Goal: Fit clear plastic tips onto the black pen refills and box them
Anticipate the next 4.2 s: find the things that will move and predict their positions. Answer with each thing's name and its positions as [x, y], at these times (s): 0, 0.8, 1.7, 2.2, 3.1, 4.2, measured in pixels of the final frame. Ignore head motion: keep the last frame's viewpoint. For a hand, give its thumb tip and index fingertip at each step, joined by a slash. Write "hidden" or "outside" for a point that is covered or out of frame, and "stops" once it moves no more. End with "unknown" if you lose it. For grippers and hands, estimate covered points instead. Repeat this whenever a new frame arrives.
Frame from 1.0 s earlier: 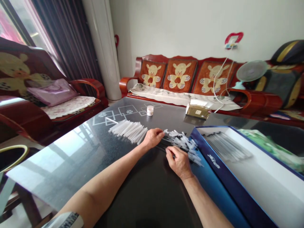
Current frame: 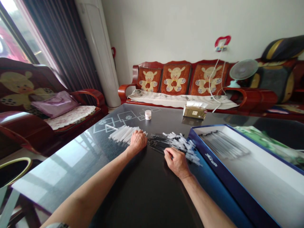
translucent pen barrel: [169, 153] hidden hidden [201, 119] hidden hidden
translucent pen barrel: hidden [143, 133] [154, 133] [161, 133] [160, 135] [155, 138]
left hand: [146, 137]/[145, 139] [144, 138]/[147, 135] [156, 135]/[158, 133] [157, 135]/[159, 132] [160, 138]/[163, 136] [165, 141]/[168, 138]
right hand: [166, 151]/[164, 154] [166, 151]/[164, 154] [166, 152]/[164, 156] [197, 127]/[195, 125] [210, 140]/[211, 141] [177, 136]/[177, 138]

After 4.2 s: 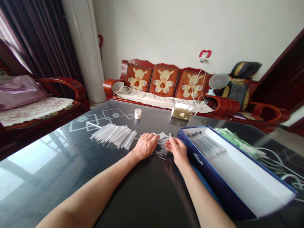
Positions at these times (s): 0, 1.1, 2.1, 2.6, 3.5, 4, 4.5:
translucent pen barrel: [146, 138] [142, 142] [142, 142] [142, 142] [140, 142] [137, 141] [138, 141]
left hand: [157, 141]/[159, 138] [157, 142]/[155, 143] [158, 143]/[156, 144] [158, 143]/[155, 144] [154, 141]/[159, 137] [152, 138]/[156, 134] [154, 139]/[154, 138]
right hand: [169, 136]/[169, 139] [161, 141]/[160, 139] [162, 139]/[161, 142] [162, 139]/[161, 144] [165, 139]/[166, 140] [163, 140]/[162, 141] [168, 133]/[167, 134]

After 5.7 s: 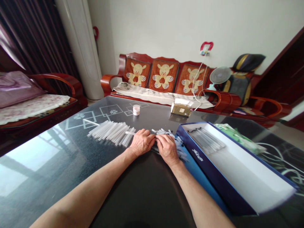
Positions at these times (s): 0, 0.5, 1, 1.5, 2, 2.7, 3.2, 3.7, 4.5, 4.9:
translucent pen barrel: [135, 134] [130, 132] [128, 133] [135, 133] [154, 129] [158, 133] [159, 137] [161, 134] [161, 133] hidden
left hand: [156, 138]/[153, 139] [152, 134]/[150, 133] [149, 131]/[147, 129] [155, 136]/[154, 134] [149, 121]/[151, 118] [157, 137]/[155, 137] [159, 140]/[156, 144] [153, 135]/[153, 130] [151, 134]/[151, 130] [150, 135]/[152, 132]
right hand: [159, 139]/[155, 136] [169, 136]/[167, 134] [161, 138]/[159, 137] [160, 136]/[156, 133] [168, 134]/[164, 131] [164, 132]/[163, 132] [170, 128]/[168, 130] [170, 129]/[172, 128] [170, 136]/[168, 131] [159, 147]/[155, 142]

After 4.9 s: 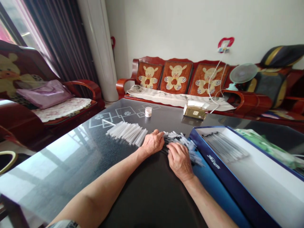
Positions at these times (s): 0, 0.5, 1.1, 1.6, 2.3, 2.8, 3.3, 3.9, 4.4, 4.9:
left hand: [162, 137]/[164, 135] [156, 135]/[157, 133] [124, 130]/[126, 127] [141, 130]/[141, 129] [164, 139]/[164, 139] [165, 139]/[166, 139] [165, 139]/[166, 139] [174, 149]/[175, 137] [171, 144]/[173, 141] [173, 145]/[169, 144]
right hand: [170, 149]/[167, 144] [173, 148]/[170, 146] [173, 148]/[169, 147] [173, 149]/[168, 148] [171, 150]/[168, 150] [210, 134]/[206, 134] [207, 145]/[210, 147] [177, 137]/[189, 129] [179, 142]/[178, 144] [175, 144]/[174, 142]

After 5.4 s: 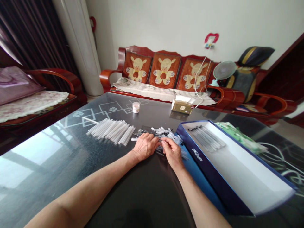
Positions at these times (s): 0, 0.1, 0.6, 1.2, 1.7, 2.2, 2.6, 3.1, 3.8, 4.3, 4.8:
translucent pen barrel: [142, 139] [141, 139] [141, 140] [141, 140] [141, 140] [141, 139] [141, 140] [142, 140] [139, 137] [132, 133] [156, 130]
left hand: [160, 143]/[157, 142] [160, 142]/[156, 142] [160, 142]/[156, 142] [160, 143]/[155, 142] [160, 142]/[156, 142] [159, 142]/[156, 141] [159, 142]/[156, 140] [159, 142]/[158, 140] [159, 142]/[156, 142] [149, 132]/[152, 127] [155, 136]/[159, 134]
right hand: [163, 141]/[161, 140] [163, 141]/[161, 139] [163, 141]/[162, 137] [163, 140]/[161, 142] [162, 141]/[161, 140] [163, 141]/[162, 139] [178, 138]/[176, 136] [171, 141]/[169, 138] [167, 143]/[167, 137] [171, 140]/[169, 138] [166, 141]/[163, 135]

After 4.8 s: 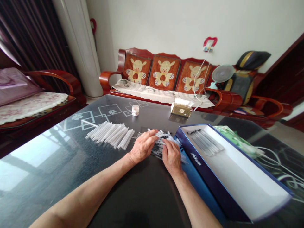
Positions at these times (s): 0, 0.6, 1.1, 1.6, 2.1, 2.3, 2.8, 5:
translucent pen barrel: [155, 135] [161, 138] [161, 143] [162, 144] [165, 145] [161, 141] [168, 143] hidden
left hand: [155, 140]/[159, 139] [155, 136]/[153, 136] [160, 146]/[157, 146] [162, 148]/[158, 150] [161, 146]/[159, 148] [154, 139]/[152, 138] [129, 128]/[126, 130] [150, 138]/[151, 138]
right hand: [165, 146]/[162, 140] [174, 143]/[171, 140] [165, 143]/[164, 140] [167, 142]/[164, 142] [177, 142]/[173, 139] [169, 145]/[166, 141] [168, 144]/[165, 141] [198, 134]/[199, 139]

